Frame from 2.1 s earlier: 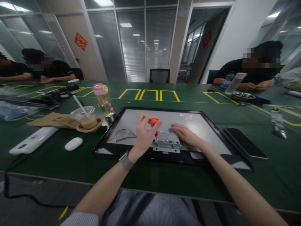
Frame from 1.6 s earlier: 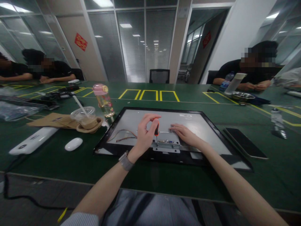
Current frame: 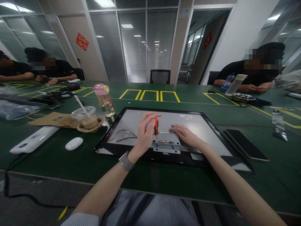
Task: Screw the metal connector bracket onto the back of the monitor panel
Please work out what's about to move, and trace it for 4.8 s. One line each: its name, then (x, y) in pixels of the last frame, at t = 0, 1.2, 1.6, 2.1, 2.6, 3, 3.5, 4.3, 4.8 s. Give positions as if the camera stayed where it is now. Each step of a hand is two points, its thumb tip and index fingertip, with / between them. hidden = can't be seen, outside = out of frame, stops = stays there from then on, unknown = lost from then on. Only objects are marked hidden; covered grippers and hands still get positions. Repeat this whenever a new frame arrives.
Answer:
orange and black screwdriver: (156, 129) (157, 128) (156, 130) (157, 130) (157, 130) (157, 129) (158, 130) (157, 129) (164, 132)
left hand: (154, 119)/(161, 118) (155, 119)/(160, 115) (160, 121)/(160, 118) (161, 123)/(162, 119) (161, 122)/(161, 117) (155, 120)/(160, 116) (160, 122)/(162, 117) (156, 122)/(162, 116) (162, 126)/(162, 118)

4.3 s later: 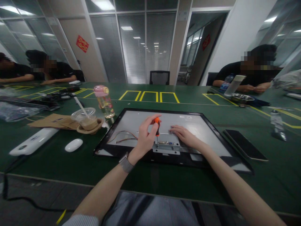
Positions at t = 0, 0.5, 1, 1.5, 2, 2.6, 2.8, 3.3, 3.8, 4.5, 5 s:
orange and black screwdriver: (157, 130) (164, 132) (168, 134) stops
left hand: (156, 123)/(161, 117) (162, 127)/(162, 119) (167, 131)/(168, 124) (165, 127)/(168, 124) (165, 127)/(169, 121) (163, 125)/(169, 120) (167, 128)/(171, 123) (169, 130)/(171, 125) (169, 130)/(169, 125) (164, 125)/(168, 120) (166, 128)/(170, 121)

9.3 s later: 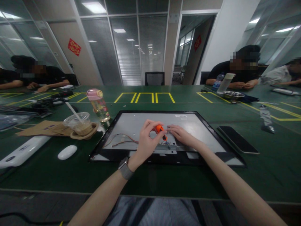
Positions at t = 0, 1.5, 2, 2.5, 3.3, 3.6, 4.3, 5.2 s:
left hand: (165, 131)/(164, 126) (159, 129)/(165, 120) (160, 129)/(165, 121) (162, 130)/(166, 122) (162, 130)/(166, 121) (159, 129)/(163, 120) (159, 128)/(165, 121) (164, 130)/(167, 124)

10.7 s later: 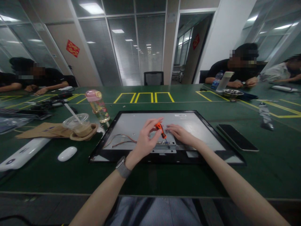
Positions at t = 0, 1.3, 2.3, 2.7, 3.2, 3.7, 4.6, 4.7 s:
left hand: (161, 130)/(164, 120) (161, 130)/(162, 119) (162, 132)/(166, 121) (162, 132)/(165, 122) (165, 132)/(158, 124) (161, 132)/(164, 121) stops

